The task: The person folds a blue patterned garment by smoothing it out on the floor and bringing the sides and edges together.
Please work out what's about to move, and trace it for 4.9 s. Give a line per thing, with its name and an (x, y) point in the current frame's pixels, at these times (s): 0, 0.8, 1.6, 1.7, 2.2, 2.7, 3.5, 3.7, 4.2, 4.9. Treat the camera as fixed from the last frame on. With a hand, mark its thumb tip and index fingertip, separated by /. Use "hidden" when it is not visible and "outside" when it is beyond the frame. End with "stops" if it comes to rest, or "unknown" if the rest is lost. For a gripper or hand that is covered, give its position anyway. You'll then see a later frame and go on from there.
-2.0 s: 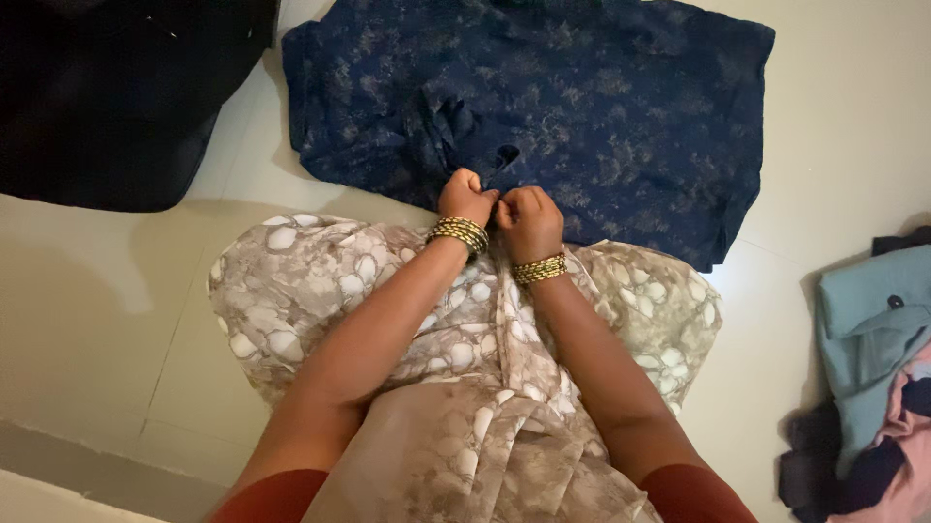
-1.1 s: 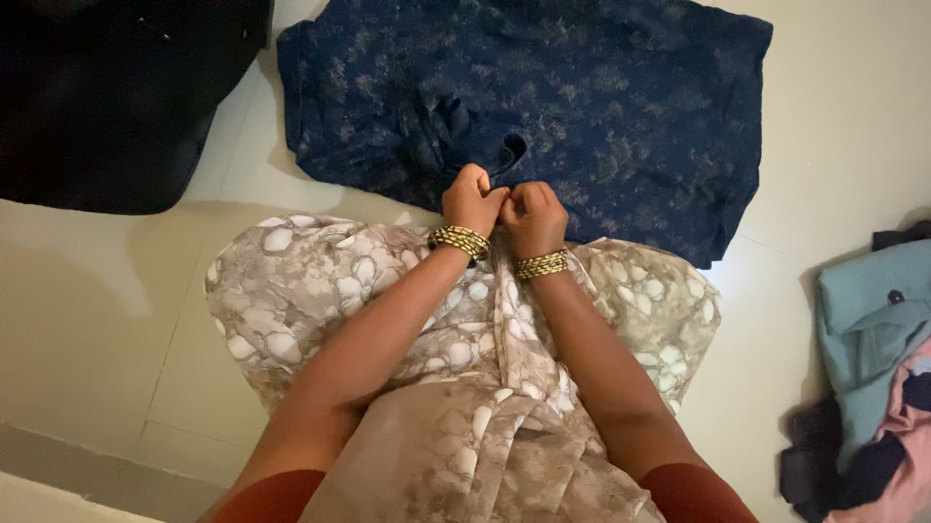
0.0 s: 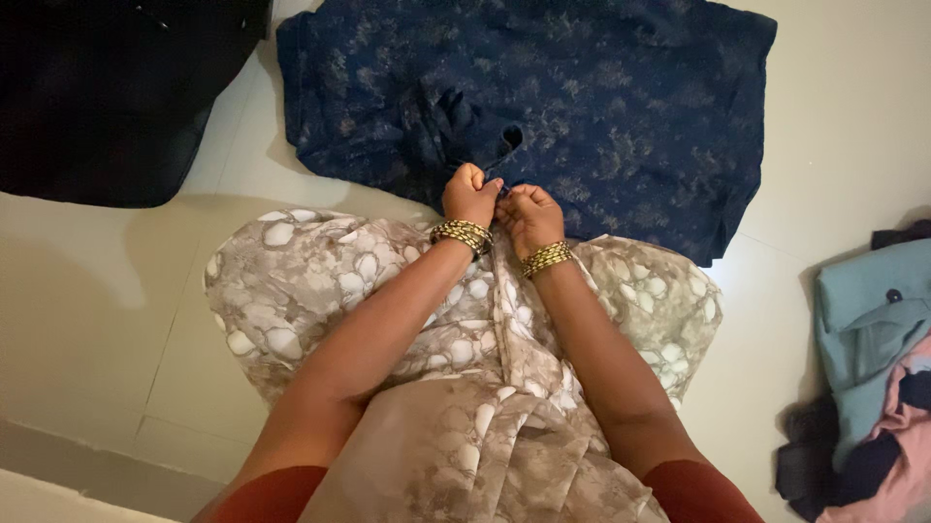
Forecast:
dark blue patterned shirt: (532, 109) (532, 108) (536, 105) (537, 105) (533, 104) (527, 108) (540, 105) (538, 108) (516, 108) (499, 115)
left hand: (501, 179)/(476, 189) (501, 177)/(481, 186) (511, 182)/(490, 180) (513, 181)/(491, 179) (503, 187)/(483, 182) (506, 186)/(484, 183) (543, 213)/(540, 215) (519, 160)/(513, 162) (429, 91)/(419, 87) (407, 159)/(408, 125)
right hand: (514, 192)/(516, 191) (512, 189)/(514, 186) (528, 186)/(530, 188) (525, 187)/(528, 187) (513, 194)/(517, 190) (520, 188)/(522, 189) (544, 173)/(542, 174) (579, 163)/(583, 157) (685, 171)/(743, 125) (761, 114)/(772, 85)

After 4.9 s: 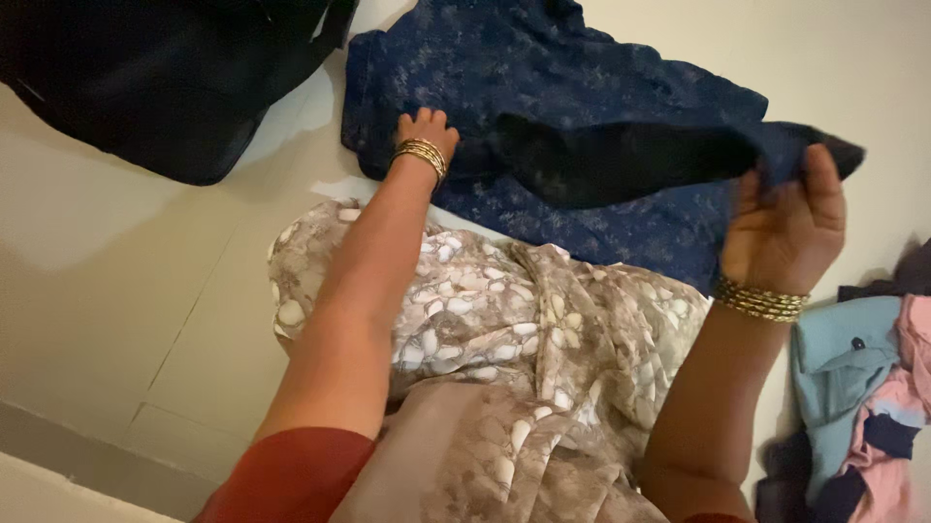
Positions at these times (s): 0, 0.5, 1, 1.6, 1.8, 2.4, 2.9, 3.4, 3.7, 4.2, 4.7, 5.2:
dark blue patterned shirt: (550, 142) (550, 138) (554, 137) (554, 138) (552, 140) (559, 138) (560, 140) (565, 146) (567, 140) (582, 145) (571, 141) (571, 141)
left hand: (445, 168)/(451, 138) (419, 123)/(419, 113) (406, 105)/(404, 100) (394, 99)/(391, 98) (396, 92)/(392, 90) (511, 178)/(507, 187) (492, 113)/(508, 118) (422, 120)/(427, 130) (414, 120)/(406, 131) (418, 128)/(408, 121) (445, 145)/(435, 122) (428, 135)/(421, 120)
right hand: (793, 179)/(806, 156) (872, 156)/(896, 149) outside/(915, 181) (919, 89)/(930, 71) (910, 12)/outside outside outside (749, 279)/(771, 260) (749, 271)/(777, 250) (721, 303)/(737, 299) (699, 282)/(718, 276) (721, 265)/(733, 255)

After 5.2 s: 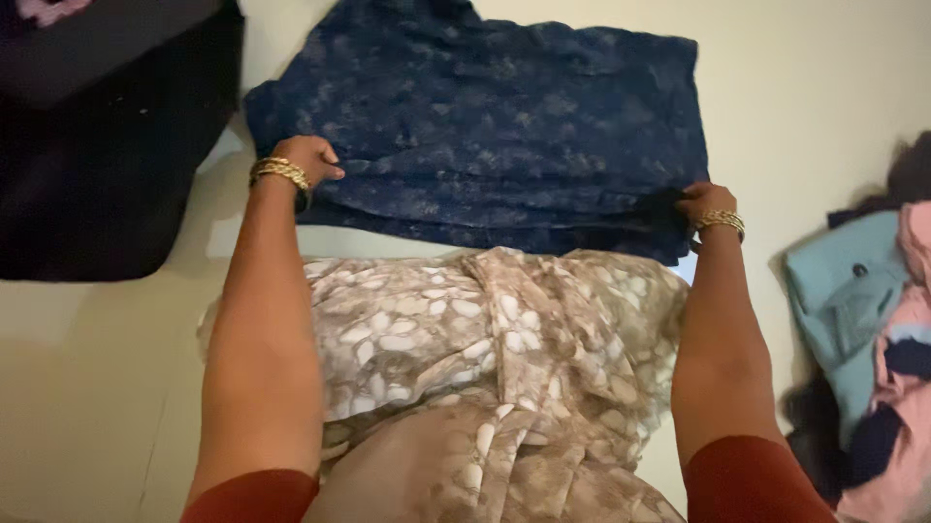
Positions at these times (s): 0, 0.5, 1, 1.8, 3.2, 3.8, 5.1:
dark blue patterned shirt: (483, 137) (467, 141) (457, 129) (449, 127) (470, 134) (500, 135) (504, 133)
left hand: (342, 177)/(331, 165) (329, 199)/(306, 188) (296, 212)/(300, 189) (242, 158)/(235, 142) (261, 206)/(247, 182) (385, 178)/(380, 173) (405, 220)/(394, 172)
right hand: (671, 206)/(680, 192) (501, 159)/(506, 132) (454, 174)/(449, 153) (414, 186)/(409, 137) (597, 251)/(599, 237) (676, 209)/(680, 211) (668, 203)/(668, 195)

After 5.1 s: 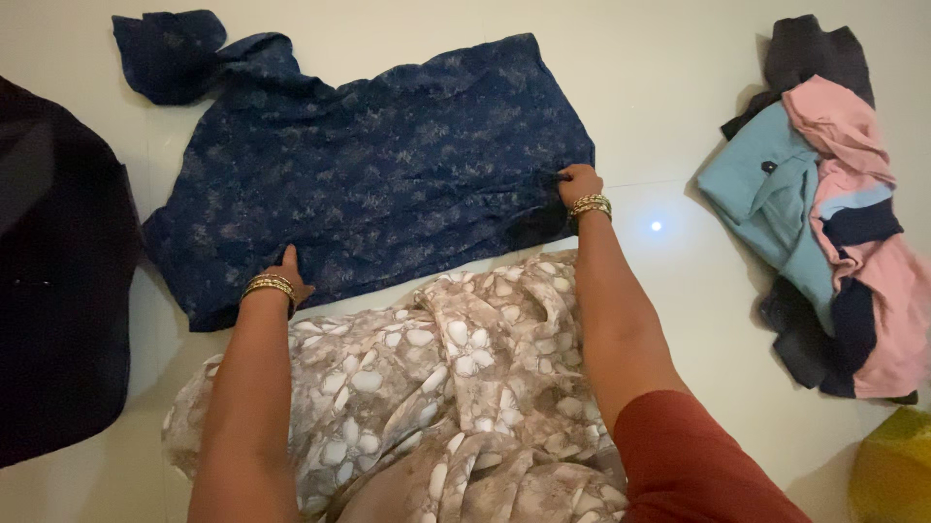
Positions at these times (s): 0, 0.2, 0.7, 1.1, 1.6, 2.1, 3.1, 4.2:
dark blue patterned shirt: (378, 174) (379, 176) (391, 175) (391, 173) (382, 181) (374, 172) (372, 171) (358, 177)
left hand: (313, 290)/(288, 248) (309, 276)/(288, 237) (310, 290)/(271, 249) (341, 225)/(321, 205) (335, 208)/(326, 203) (375, 259)/(358, 248) (340, 277)/(351, 270) (375, 257)/(352, 216)
right hand: (562, 180)/(561, 173) (556, 180)/(559, 172) (589, 178)/(591, 173) (586, 180)/(604, 167) (601, 162)/(609, 157) (587, 171)/(623, 170) (580, 184)/(589, 172) (550, 169)/(552, 157)

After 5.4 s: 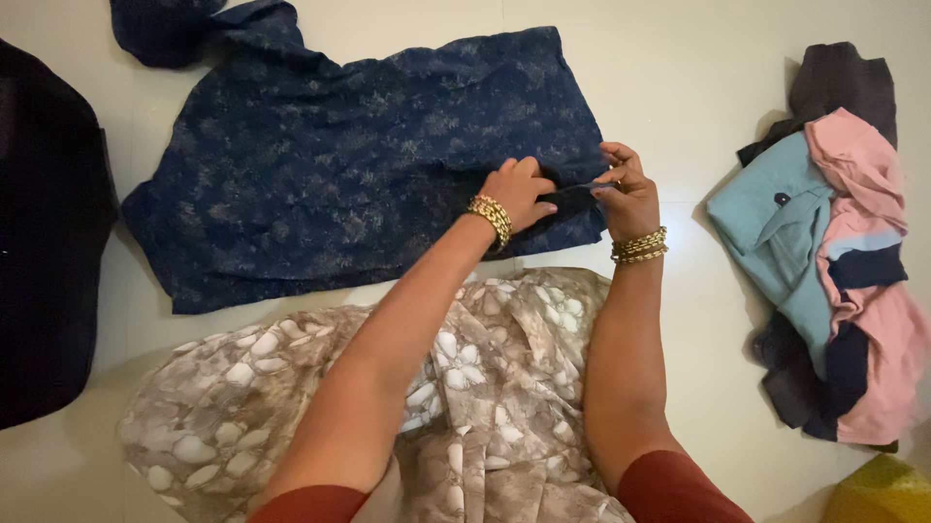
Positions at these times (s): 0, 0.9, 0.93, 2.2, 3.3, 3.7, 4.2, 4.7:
dark blue patterned shirt: (367, 166) (370, 157) (370, 157) (375, 177) (373, 186) (367, 187) (360, 195) (349, 192)
left hand: (553, 208)/(554, 190) (499, 169)/(495, 154) (499, 172)/(495, 154) (333, 232)/(329, 215) (355, 210)/(333, 176) (303, 240)/(302, 222) (280, 205)/(270, 203) (252, 281)/(251, 264)
right hand: (592, 195)/(598, 184) (607, 184)/(620, 149) (605, 189)/(612, 158) (612, 171)/(616, 159) (656, 127)/(663, 107) (674, 125)/(676, 105) (685, 115)/(682, 95) (677, 147)/(686, 119)

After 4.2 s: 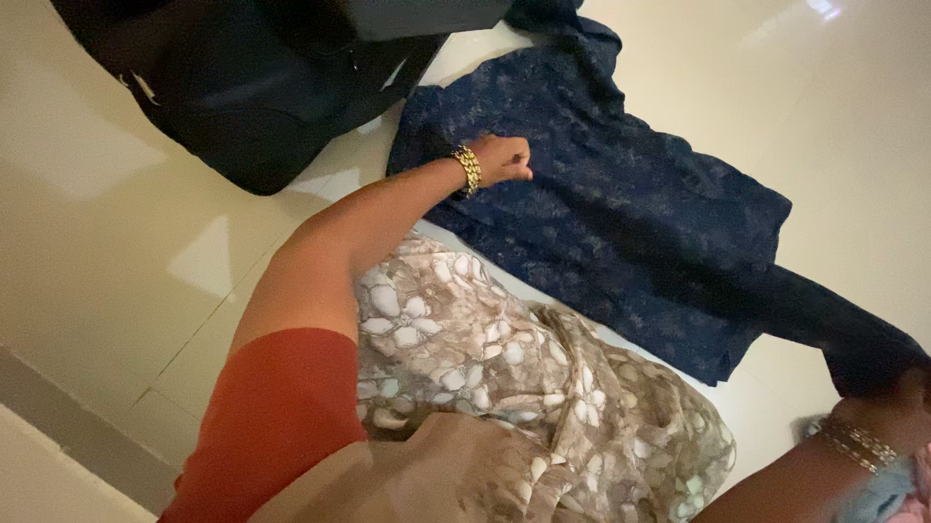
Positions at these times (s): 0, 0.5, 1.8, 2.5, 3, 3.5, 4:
dark blue patterned shirt: (585, 209) (586, 202) (586, 202) (572, 196) (584, 206) (588, 211) (584, 196)
left hand: (528, 168)/(518, 160) (449, 200)/(456, 186) (458, 169)/(447, 163) (397, 162)/(419, 158) (452, 198)/(453, 184) (429, 221)/(446, 181) (430, 255)/(449, 214)
right hand: (907, 366)/(915, 350) (881, 385)/(914, 372) (766, 331)/(778, 333) (726, 356)/(751, 344) (709, 334)/(744, 323) (633, 313)/(678, 299) (486, 253)/(513, 221)

